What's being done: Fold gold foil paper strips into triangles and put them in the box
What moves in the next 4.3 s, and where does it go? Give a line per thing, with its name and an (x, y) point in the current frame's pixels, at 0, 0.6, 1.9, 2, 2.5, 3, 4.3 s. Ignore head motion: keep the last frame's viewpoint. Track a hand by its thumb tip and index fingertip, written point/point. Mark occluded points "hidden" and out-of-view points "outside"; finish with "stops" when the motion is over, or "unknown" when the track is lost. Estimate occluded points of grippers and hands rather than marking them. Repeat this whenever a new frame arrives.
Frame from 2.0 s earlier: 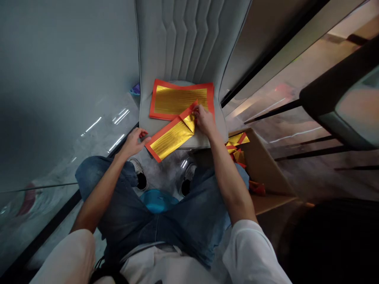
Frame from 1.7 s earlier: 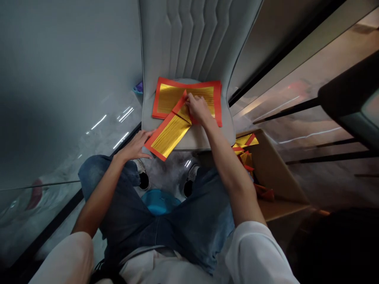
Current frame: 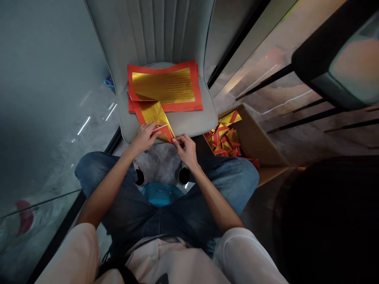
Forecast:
left hand: (160, 132)/(162, 127) (161, 127)/(162, 124) (171, 137)/(173, 128) (172, 137)/(172, 128) (172, 136)/(172, 127) (172, 136)/(172, 127) (169, 135)/(170, 122)
right hand: (173, 137)/(173, 143) (174, 138)/(178, 141) (175, 137)/(177, 140) (175, 139)/(177, 140) (173, 145)/(179, 143) (175, 143)/(177, 144) (175, 141)/(177, 145)

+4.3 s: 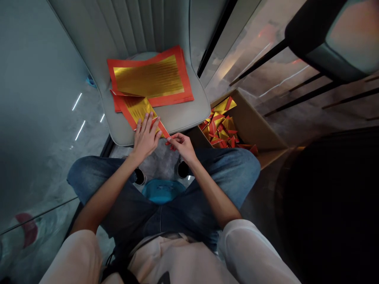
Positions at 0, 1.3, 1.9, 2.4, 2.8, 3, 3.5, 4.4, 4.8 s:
red and gold foil paper strip: (142, 113) (140, 113) (141, 116) (142, 126) (143, 126) (144, 127) (145, 130) (152, 131) (153, 132)
left hand: (160, 132)/(160, 117) (159, 134)/(161, 120) (153, 135)/(155, 125) (154, 145)/(155, 153) (145, 141)/(146, 155) (141, 140)/(146, 154) unknown
right hand: (166, 138)/(170, 141) (157, 140)/(159, 143) (156, 140)/(157, 143) (155, 150)/(156, 155) (155, 152)/(155, 156) (154, 153)/(154, 157) (154, 158)/(153, 162) (151, 159)/(154, 163) (149, 162)/(150, 166)

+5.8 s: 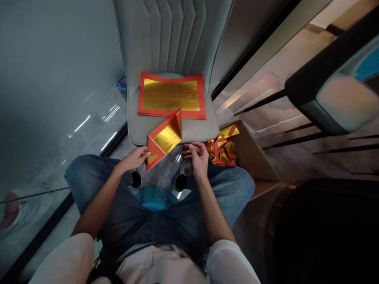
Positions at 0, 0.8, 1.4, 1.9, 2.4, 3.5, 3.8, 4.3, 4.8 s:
red and gold foil paper strip: (169, 139) (170, 143) (167, 127) (164, 132) (164, 134) (162, 131) stops
right hand: (188, 144)/(190, 145) (183, 141)/(193, 138) (185, 134)/(184, 131) (180, 141)/(178, 136) (187, 133)/(184, 126) (171, 120)/(168, 119) (166, 130)/(164, 128) (162, 133)/(163, 135) (163, 125)/(163, 128)

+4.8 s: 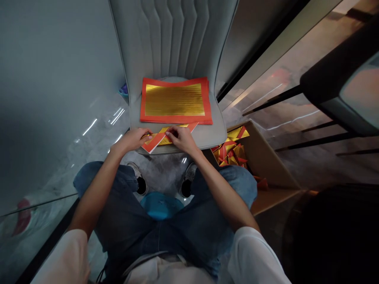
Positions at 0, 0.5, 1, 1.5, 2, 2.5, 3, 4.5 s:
red and gold foil paper strip: (166, 136) (165, 134) (164, 134) (163, 133) (163, 134) (164, 135) (166, 134) (170, 128)
left hand: (151, 137)/(153, 135) (161, 130)/(161, 130) (157, 127)/(157, 127) (153, 143)/(149, 142) (154, 137)/(153, 142) (143, 138)/(138, 139) (162, 130)/(162, 128) (163, 129)/(162, 128)
right hand: (166, 133)/(166, 135) (166, 129)/(165, 129) (166, 129)/(165, 128) (166, 128)/(166, 128) (166, 128)/(166, 128) (166, 129)/(166, 128) (167, 130)/(165, 129) (177, 127)/(187, 120)

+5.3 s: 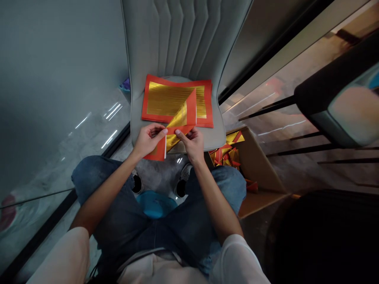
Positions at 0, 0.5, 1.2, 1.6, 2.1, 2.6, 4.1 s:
red and gold foil paper strip: (173, 130) (171, 133) (167, 133) (168, 132) (166, 134) (163, 133) (153, 125)
left hand: (169, 130)/(166, 130) (168, 133)/(166, 129) (162, 132)/(160, 130) (162, 133)/(160, 130) (161, 134)/(159, 131) (158, 132)/(157, 130) (147, 125)/(145, 124)
right hand: (176, 130)/(180, 126) (174, 131)/(177, 127) (176, 129)/(178, 132) (179, 126)/(179, 134) (179, 128)/(177, 131) (168, 137)/(172, 139) (156, 147)/(159, 144)

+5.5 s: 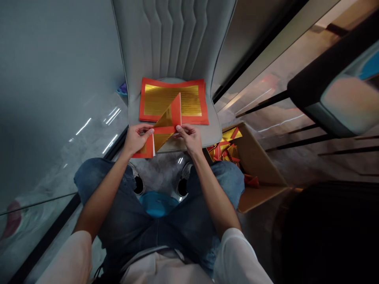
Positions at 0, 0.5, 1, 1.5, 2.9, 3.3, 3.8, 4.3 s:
red and gold foil paper strip: (164, 130) (173, 133) (166, 132) (171, 140) (172, 132) (172, 132) stops
left hand: (156, 129)/(154, 127) (157, 124)/(162, 125) (159, 119)/(164, 122) (176, 132)/(181, 135) (161, 147)/(161, 145) (161, 147)/(163, 144) (164, 145)/(167, 141) (168, 150)/(171, 145)
right hand: (177, 126)/(177, 128) (178, 137)/(174, 132) (173, 146)/(177, 129) (175, 147)/(172, 145) (175, 149)/(174, 148) (174, 151)/(174, 149) (175, 140)/(178, 144) (175, 141)/(176, 134)

